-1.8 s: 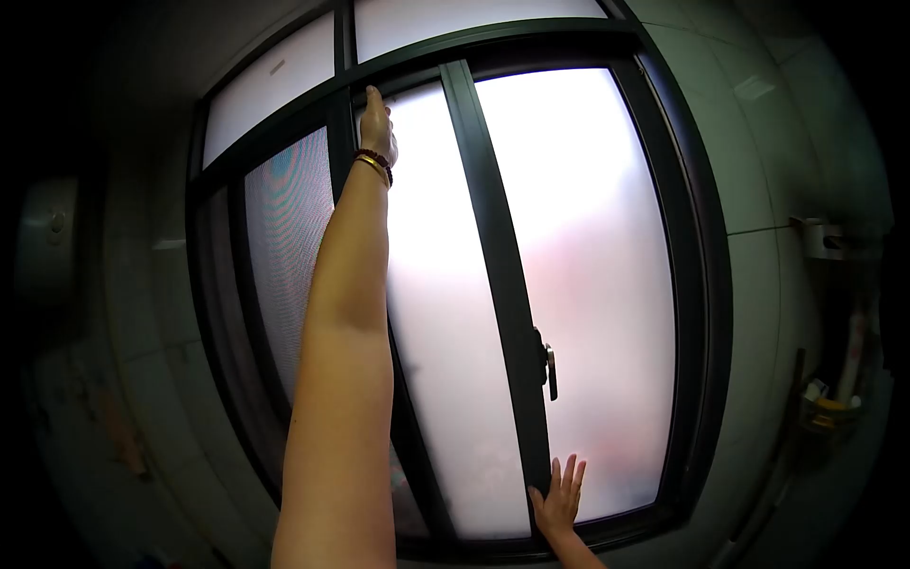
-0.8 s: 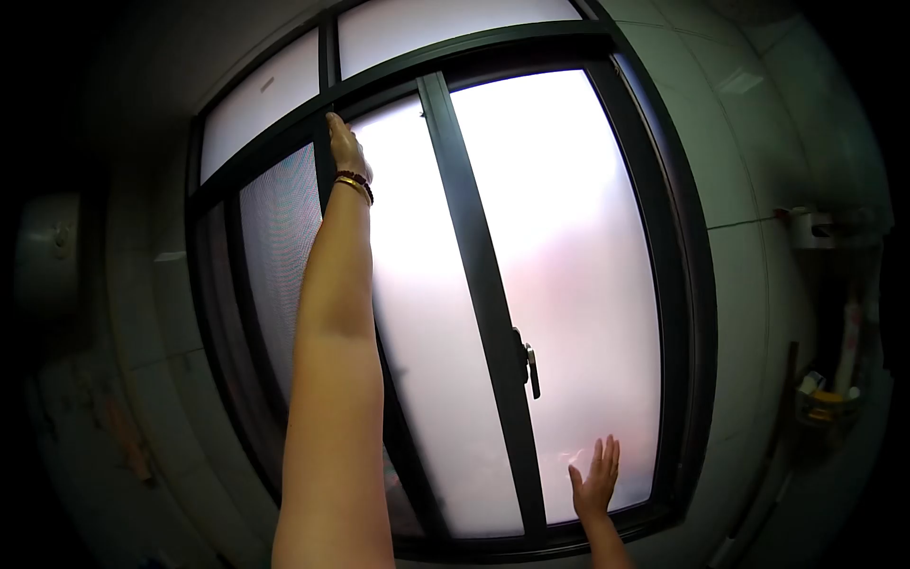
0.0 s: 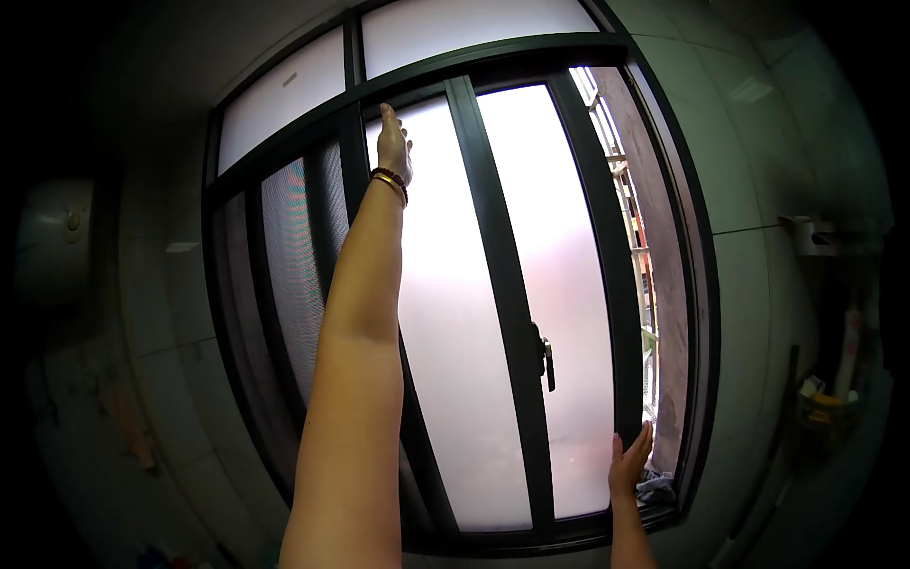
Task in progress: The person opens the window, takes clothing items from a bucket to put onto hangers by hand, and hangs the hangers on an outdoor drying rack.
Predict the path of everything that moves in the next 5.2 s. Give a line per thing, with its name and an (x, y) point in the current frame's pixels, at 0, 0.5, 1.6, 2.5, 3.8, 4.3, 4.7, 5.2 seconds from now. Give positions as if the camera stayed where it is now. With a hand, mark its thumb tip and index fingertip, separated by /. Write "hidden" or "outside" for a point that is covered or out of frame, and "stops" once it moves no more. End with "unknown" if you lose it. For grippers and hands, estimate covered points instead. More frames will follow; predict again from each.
frosted sliding window pane with handle: (455, 310) (455, 310) (429, 327) (411, 362) (358, 361) (434, 490) stops
plain frosted sliding window pane: (559, 292) (537, 295) hidden hidden hidden hidden hidden hidden
left hand: (382, 103)/(390, 116) (368, 119)/(382, 123) (378, 112)/(407, 100) (406, 186)/(387, 170) (455, 369)/(451, 356) (462, 388)/(466, 373) outside outside
right hand: (617, 436)/(648, 421) (581, 441)/(588, 434) (519, 462)/(529, 443) (490, 465)/(498, 445) (441, 476)/(455, 447) (486, 528)/(484, 512) (506, 551)/(497, 526) (499, 553)/(486, 528)

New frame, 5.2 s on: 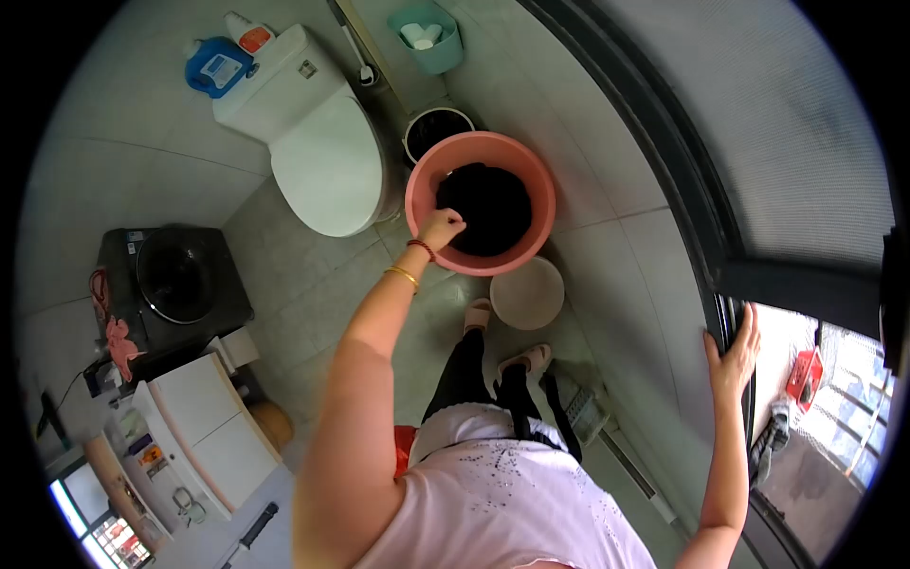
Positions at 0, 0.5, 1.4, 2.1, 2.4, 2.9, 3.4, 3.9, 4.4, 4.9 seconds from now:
black shorts: (486, 206) (486, 206) (474, 196) (456, 167) (502, 289) outside outside (444, 542) (397, 543) (387, 546)
left hand: (464, 224)/(460, 222) (480, 201)/(439, 201) (498, 213)/(497, 201) (432, 120)/(441, 109) (430, 66)/(468, 40) unknown
right hand: (714, 335)/(752, 305) (716, 353)/(757, 331) (718, 349)/(751, 316) (716, 344)/(752, 310) (711, 365)/(746, 340) (530, 413)/(502, 372) outside unknown

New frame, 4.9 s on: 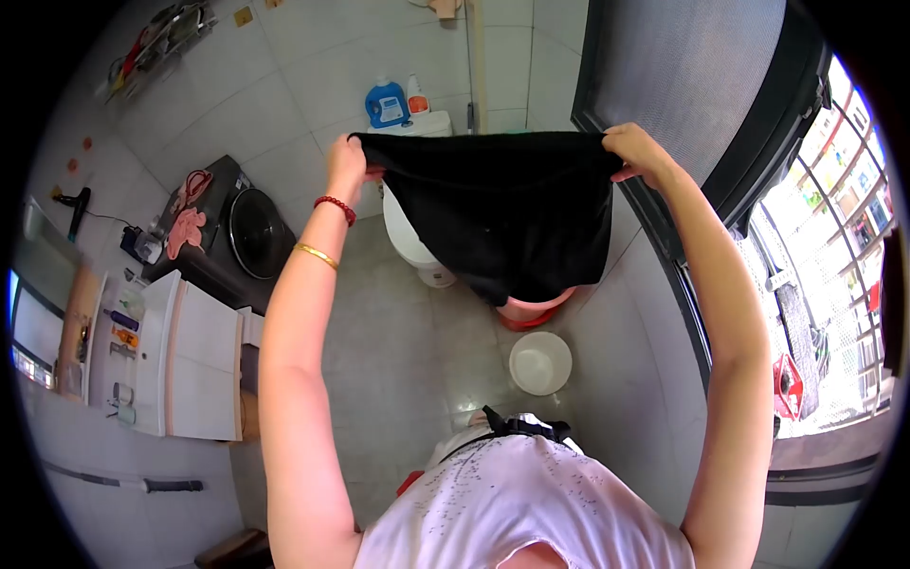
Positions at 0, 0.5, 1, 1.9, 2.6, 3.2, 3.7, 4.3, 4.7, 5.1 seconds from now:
black shorts: (500, 211) (492, 259) (482, 254) (526, 232) (375, 160) (386, 162) (399, 169) (393, 173) (394, 178) (362, 195)
white clothes hanger: hidden hidden hidden hidden hidden hidden hidden (858, 232) hidden (876, 348)
left hand: (357, 136)/(367, 138) (383, 156)/(393, 130) (379, 158)/(388, 140) (399, 140)/(412, 136) (343, 85)/(349, 78) (349, 98)/(355, 90) (364, 110)/(367, 101) (366, 129)/(369, 118) (363, 143)/(371, 129) (337, 156)/(345, 144)
right hand: (607, 148)/(596, 150) (620, 180)/(623, 177) (585, 220)/(588, 221) (629, 198)/(632, 203) unknown

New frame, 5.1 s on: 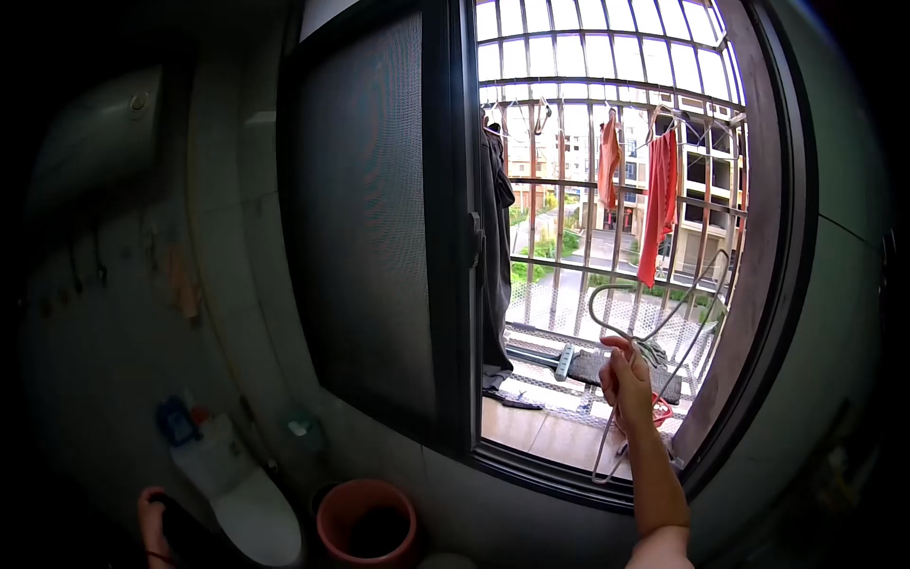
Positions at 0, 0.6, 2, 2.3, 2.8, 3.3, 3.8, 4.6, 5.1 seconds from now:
black shorts: (196, 538) outside (225, 562) outside (231, 558) (198, 505) (290, 481) (579, 444) (661, 340)
white clothes hanger: (654, 356) (508, 401) (208, 479) (226, 533) (177, 485) (157, 435) (212, 373) (604, 248) (698, 195)
left hand: (159, 506)/(160, 494) (155, 533)/(155, 518) (172, 468)/(175, 465) (125, 497)/(123, 489) (152, 540)/(135, 525) (108, 447)/(104, 445) (138, 382)/(139, 387) (491, 234)/(468, 209) (502, 284)/(492, 264)
right hand: (616, 350)/(603, 342) (543, 430)/(521, 434) (252, 494)/(245, 515) (254, 527)/(274, 542) (174, 465)/(184, 460) (168, 435)/(157, 408) (339, 390)/(321, 389) (798, 327)/(766, 312) (745, 250)/(735, 237)

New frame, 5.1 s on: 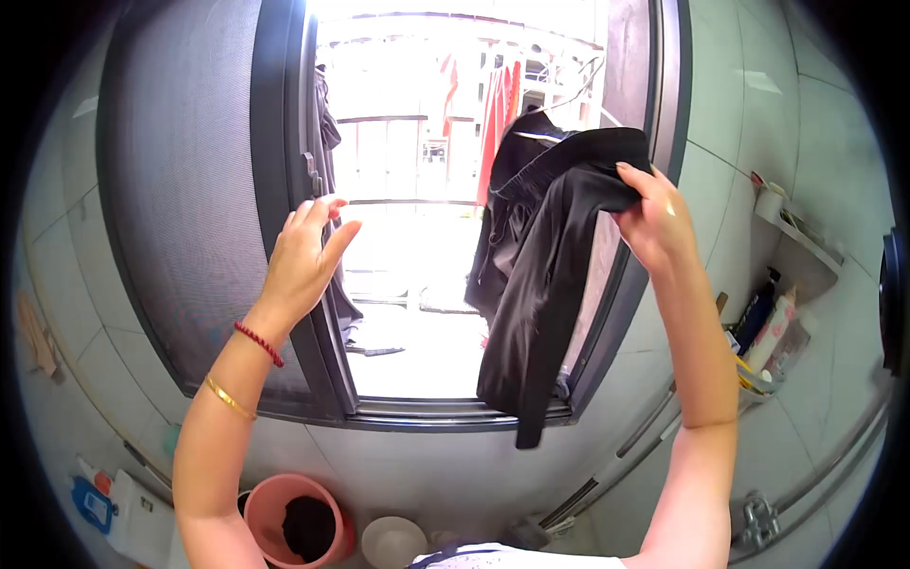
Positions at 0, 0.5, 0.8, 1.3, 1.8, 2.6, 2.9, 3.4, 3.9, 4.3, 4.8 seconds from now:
black shorts: (540, 256) (524, 232) (541, 190) (543, 138) (550, 124) (549, 137) (550, 122) (549, 127) (552, 136) (555, 136) (550, 150)
white clothes hanger: (576, 114) (579, 134) (575, 110) (578, 77) (581, 63) (580, 74) (577, 56) (574, 60) (578, 62) (578, 70) (566, 69)
left hand: (356, 223)/(339, 204) (338, 293)/(331, 261) (348, 291)/(339, 265) (318, 297)/(317, 283) (319, 290)/(320, 279) (325, 284)/(322, 275) (324, 285)/(322, 276) (331, 279)/(329, 271) (338, 277)/(335, 273) (333, 294)/(332, 286) (327, 297)/(326, 289)
right hand: (624, 166)/(612, 154) (567, 151)/(585, 141) (572, 142)/(581, 132) (577, 103)/(585, 95) (588, 87)/(591, 82) (582, 93)/(583, 91) (579, 79)/(582, 75) (578, 84)/(581, 83) (588, 73)/(584, 82) (576, 77)/(587, 71) (576, 85)/(578, 77)

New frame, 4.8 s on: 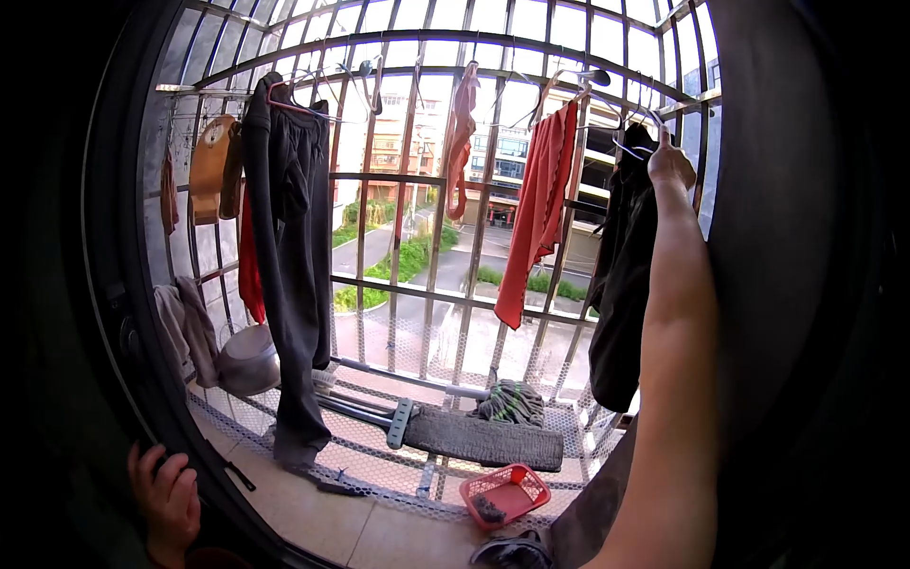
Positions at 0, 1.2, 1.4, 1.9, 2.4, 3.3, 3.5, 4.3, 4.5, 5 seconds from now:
black shorts: (623, 277) (546, 430) (546, 430) (546, 430) (546, 430) (546, 430) (546, 430) (565, 390) (569, 326) outside
white clothes hanger: (650, 121) (675, 94) hidden hidden hidden hidden hidden hidden hidden hidden
purple clothes hanger: (630, 139) (617, 146) (617, 173) (567, 283) (390, 402) (278, 434) (300, 445) (295, 502) (274, 515) (191, 562)
left hand: (188, 485)/(185, 477) (188, 489)/(186, 481) (188, 484)/(189, 476) (198, 483)/(200, 472) (204, 483)/(201, 470) (316, 459)/(332, 451) (337, 482)/(355, 486) (291, 554)/(308, 562) outside unknown
right hand: (665, 147)/(666, 135) (615, 171)/(614, 174) (639, 125)/(631, 131) (530, 289)/(518, 316) (417, 480)/(423, 497) (359, 543)/(355, 533) (482, 411)/(484, 408) (617, 290)/(614, 283) (628, 157)/(629, 147) outside

